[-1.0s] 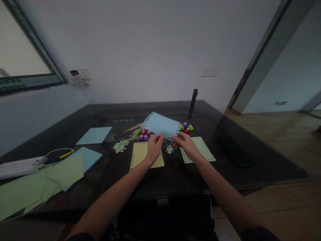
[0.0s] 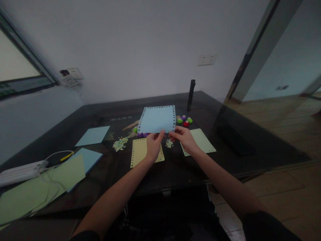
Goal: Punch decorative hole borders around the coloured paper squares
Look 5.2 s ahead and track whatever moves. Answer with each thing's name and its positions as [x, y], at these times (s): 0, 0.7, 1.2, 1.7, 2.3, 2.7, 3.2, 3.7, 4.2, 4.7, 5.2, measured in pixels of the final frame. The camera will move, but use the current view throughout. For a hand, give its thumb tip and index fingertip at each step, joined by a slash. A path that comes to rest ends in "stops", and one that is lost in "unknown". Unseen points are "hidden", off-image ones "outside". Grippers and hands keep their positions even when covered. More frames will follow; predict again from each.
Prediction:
blue paper square with punched border: [157, 119] [158, 124] [162, 127] [174, 126] [171, 128] [170, 128] [170, 125] [179, 116] [178, 119] [178, 120] [164, 124]
left hand: [165, 131]/[165, 136] [166, 131]/[165, 136] [166, 131]/[166, 133] [169, 132]/[168, 138] [167, 133]/[167, 135] [167, 133]/[167, 137] [169, 132]/[167, 136] [167, 133]/[167, 135] [170, 143]/[171, 143] [168, 140]/[171, 140] [149, 122]/[154, 125]
right hand: [169, 132]/[170, 134] [169, 132]/[171, 133] [169, 133]/[170, 133] [173, 128]/[175, 130] [168, 133]/[170, 134] [168, 134]/[170, 135] [169, 133]/[170, 133] [179, 123]/[180, 123] [179, 123]/[179, 124] [178, 124]/[179, 124] [175, 127]/[176, 127]

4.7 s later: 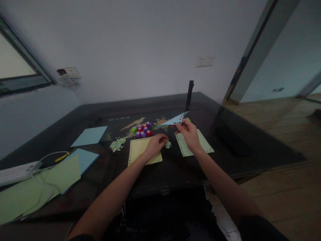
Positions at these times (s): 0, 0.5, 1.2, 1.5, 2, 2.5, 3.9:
blue paper square with punched border: [176, 120] [161, 125] [162, 120] [163, 119] [181, 121] [193, 138] [191, 142]
left hand: [166, 140]/[169, 140] [147, 122]/[152, 125] [156, 126]/[155, 123] [155, 126]/[156, 126] [170, 129]/[169, 131] [180, 142]/[181, 142] [177, 143]/[177, 141]
right hand: [176, 124]/[177, 125] [173, 127]/[174, 128] [173, 130]/[176, 126] [175, 128]/[178, 126] [196, 122]/[196, 119] [205, 137]/[205, 131] [205, 138]/[203, 136]

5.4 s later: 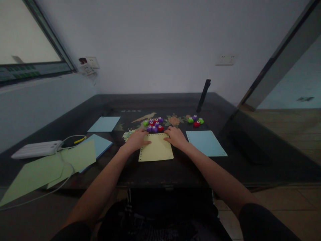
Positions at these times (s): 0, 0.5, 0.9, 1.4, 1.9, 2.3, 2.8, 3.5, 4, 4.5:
yellow paper square with punched border: [156, 147] [156, 147] [156, 147] [160, 138] [163, 135] [147, 116] [134, 112] [146, 115] [163, 117] [165, 118]
purple craft punch: [160, 120] [160, 120] [160, 120] hidden hidden hidden [160, 119] [177, 126] [180, 130] [181, 130]
left hand: [150, 142]/[149, 134] [150, 141]/[150, 133] [149, 132]/[147, 123] [153, 135]/[155, 131] [155, 140]/[157, 138] [149, 126]/[150, 126] [147, 124]/[145, 120] [157, 129]/[157, 131] [163, 134]/[163, 136] [163, 135]/[163, 137]
right hand: [165, 139]/[164, 134] [168, 133]/[166, 133] [167, 131]/[166, 131] [172, 124]/[172, 123] [174, 121]/[175, 120] [173, 117]/[172, 120] [162, 122]/[160, 117] [174, 130]/[174, 123] [181, 131]/[180, 128] [181, 133]/[180, 129]

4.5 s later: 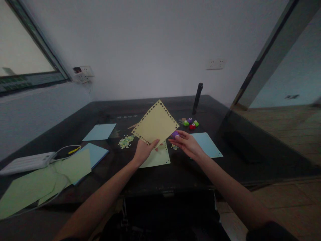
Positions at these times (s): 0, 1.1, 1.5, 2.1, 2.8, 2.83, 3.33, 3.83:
yellow paper square with punched border: [156, 125] [158, 125] [161, 127] stops

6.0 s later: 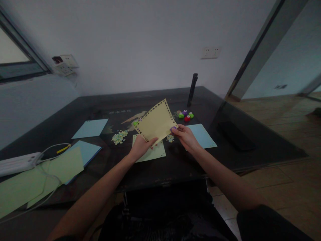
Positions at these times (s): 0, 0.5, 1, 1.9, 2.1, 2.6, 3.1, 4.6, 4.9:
yellow paper square with punched border: [157, 123] [156, 123] [153, 120] [152, 120] [152, 121] [152, 120] [150, 121] [157, 124] [162, 127]
purple craft punch: [173, 129] [174, 129] [172, 129] [174, 131] [174, 132] [176, 132] [183, 124] hidden hidden
left hand: [157, 138]/[156, 141] [156, 137]/[158, 140] [155, 135]/[156, 139] [153, 134]/[155, 138] [154, 135]/[155, 138] [154, 135]/[154, 139] [152, 134]/[149, 139] [151, 132]/[150, 130] [153, 133]/[152, 129]
right hand: [172, 129]/[174, 129] [172, 129]/[174, 130] [171, 131]/[172, 128] [174, 125]/[171, 131] [172, 128]/[172, 133] [173, 128]/[172, 130] [179, 125]/[179, 121] [178, 115]/[176, 115] [172, 120]/[175, 120]

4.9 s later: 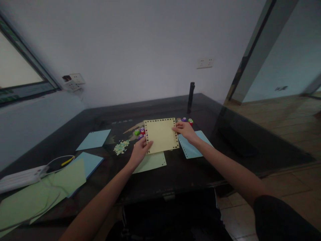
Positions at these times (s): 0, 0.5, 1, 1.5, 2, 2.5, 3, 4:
yellow paper square with punched border: [161, 135] [180, 130] [198, 140] [197, 143] stops
left hand: [153, 142]/[152, 138] [170, 140]/[170, 136] [186, 147]/[188, 141] [186, 150]/[186, 143] [186, 152]/[187, 146] [187, 153]/[188, 149] [188, 154]/[188, 149] [142, 149]/[140, 142]
right hand: [171, 128]/[174, 128] [189, 124]/[191, 121] [204, 133]/[204, 127] [203, 136]/[202, 131] [203, 136]/[202, 131] [203, 137]/[202, 132] [204, 137]/[202, 132] [157, 146]/[157, 139]

